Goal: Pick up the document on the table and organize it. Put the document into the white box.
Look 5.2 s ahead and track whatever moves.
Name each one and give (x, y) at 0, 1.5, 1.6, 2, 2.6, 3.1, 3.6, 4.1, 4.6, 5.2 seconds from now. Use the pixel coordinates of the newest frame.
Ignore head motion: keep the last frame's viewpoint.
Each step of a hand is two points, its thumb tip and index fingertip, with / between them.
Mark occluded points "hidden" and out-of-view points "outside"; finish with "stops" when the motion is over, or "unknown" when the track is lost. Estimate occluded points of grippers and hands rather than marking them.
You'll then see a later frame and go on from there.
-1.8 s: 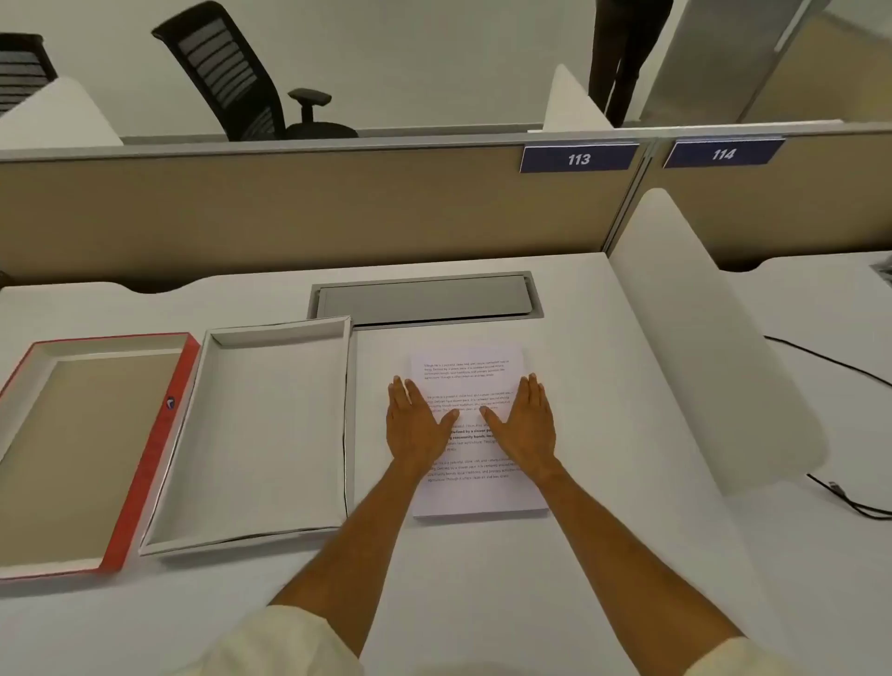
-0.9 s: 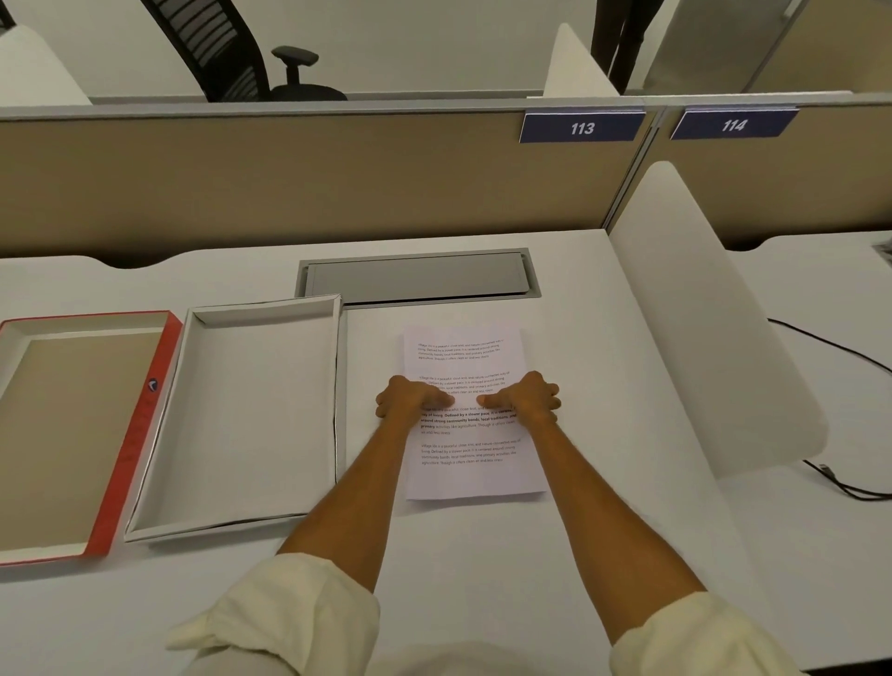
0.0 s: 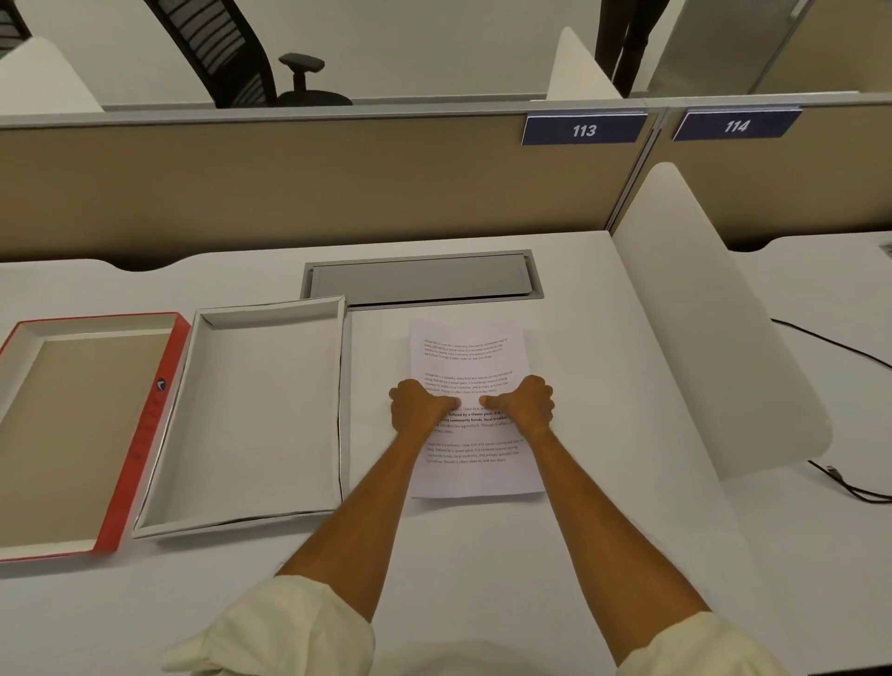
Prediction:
stack of printed papers: (471, 404) (494, 382) (494, 384) (493, 382) (477, 366) (430, 385) (327, 395) (253, 400) (245, 403) (244, 404)
left hand: (461, 399)/(426, 393) (466, 383)/(425, 357) (464, 383)/(423, 353) (464, 383)/(423, 352) (455, 349)/(418, 339) (406, 368)/(376, 355) (311, 381)/(285, 372) (239, 391)/(215, 379) (227, 395)/(214, 383) (227, 397)/(212, 385)
right hand: (476, 400)/(516, 390) (508, 381)/(557, 356) (507, 382)/(557, 351) (502, 386)/(553, 359) (493, 352)/(544, 343) (438, 369)/(488, 351) (342, 381)/(395, 360) (267, 387)/(322, 366) (264, 403)/(293, 380) (285, 401)/(289, 389)

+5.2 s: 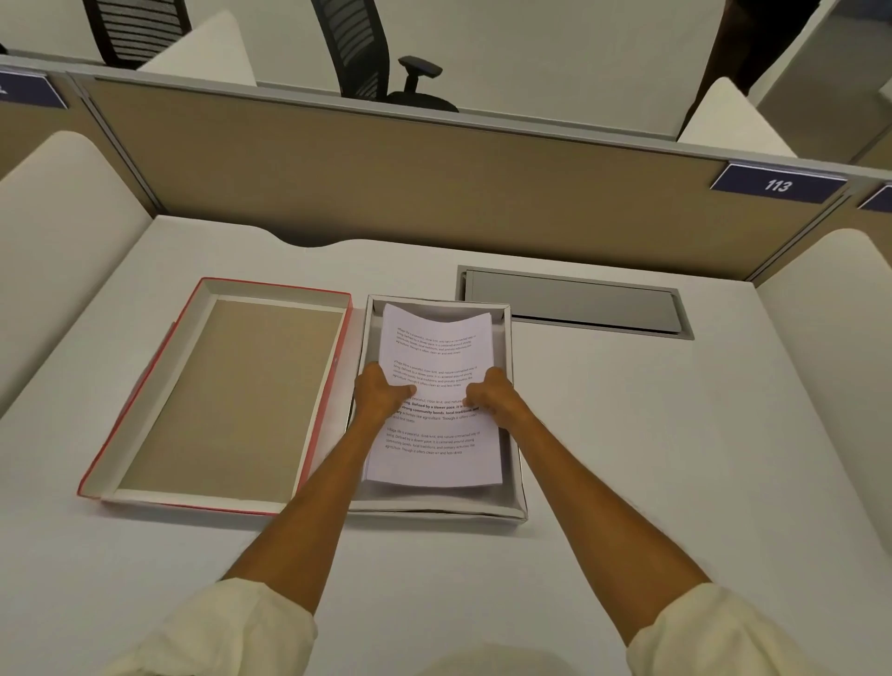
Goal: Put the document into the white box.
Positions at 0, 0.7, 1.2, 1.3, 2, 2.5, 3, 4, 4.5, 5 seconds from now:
left hand: (417, 387)/(396, 372) (415, 393)/(391, 374) (413, 395)/(380, 379) (412, 397)/(383, 381) (414, 389)/(390, 365) (448, 449)/(442, 436) (442, 457)/(432, 444) (443, 465)/(434, 445) (427, 447)/(433, 447) (196, 386)/(188, 360)
right hand: (470, 401)/(469, 389) (465, 407)/(478, 385) (465, 416)/(488, 393) (467, 417)/(486, 392) (467, 415)/(492, 383) (453, 343)/(456, 316) (443, 337)/(442, 323) (449, 336)/(436, 325) (448, 328)/(433, 306) (328, 397)/(346, 362)

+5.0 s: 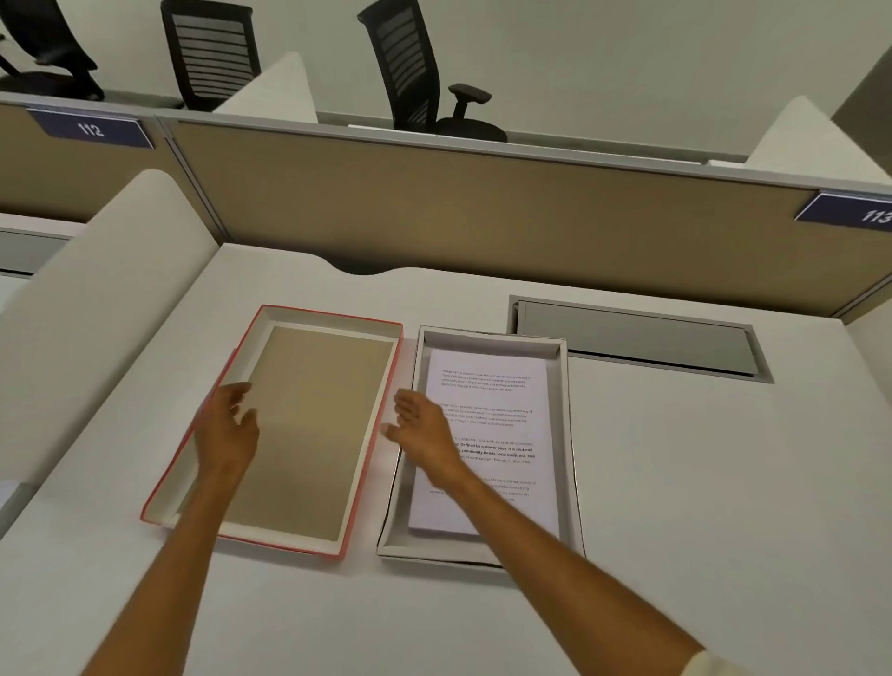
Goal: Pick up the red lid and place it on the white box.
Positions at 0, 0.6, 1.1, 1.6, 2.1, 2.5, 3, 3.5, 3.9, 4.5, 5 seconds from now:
red box lid: (293, 424) (285, 425) (267, 409) (320, 407) (357, 403) (460, 432) (499, 440) (488, 440) stops
left hand: (254, 417)/(248, 391) (176, 455)/(173, 458) (178, 416)/(140, 394) (308, 415)/(248, 378) (319, 419)/(334, 436) (371, 434)/(377, 418) (417, 427)/(406, 399) (407, 427)/(396, 405) (412, 430)/(401, 412) (475, 426)/(453, 384) (471, 429)/(447, 388)
right hand: (381, 435)/(398, 398) (354, 489)/(356, 453) (279, 416)/(300, 400) (284, 367)/(298, 357) (403, 369)/(393, 361) (565, 421)/(554, 421) (592, 442)/(580, 450) (577, 442)/(568, 441) (575, 446)/(578, 441) (521, 435)/(552, 397) (521, 440)/(552, 402)

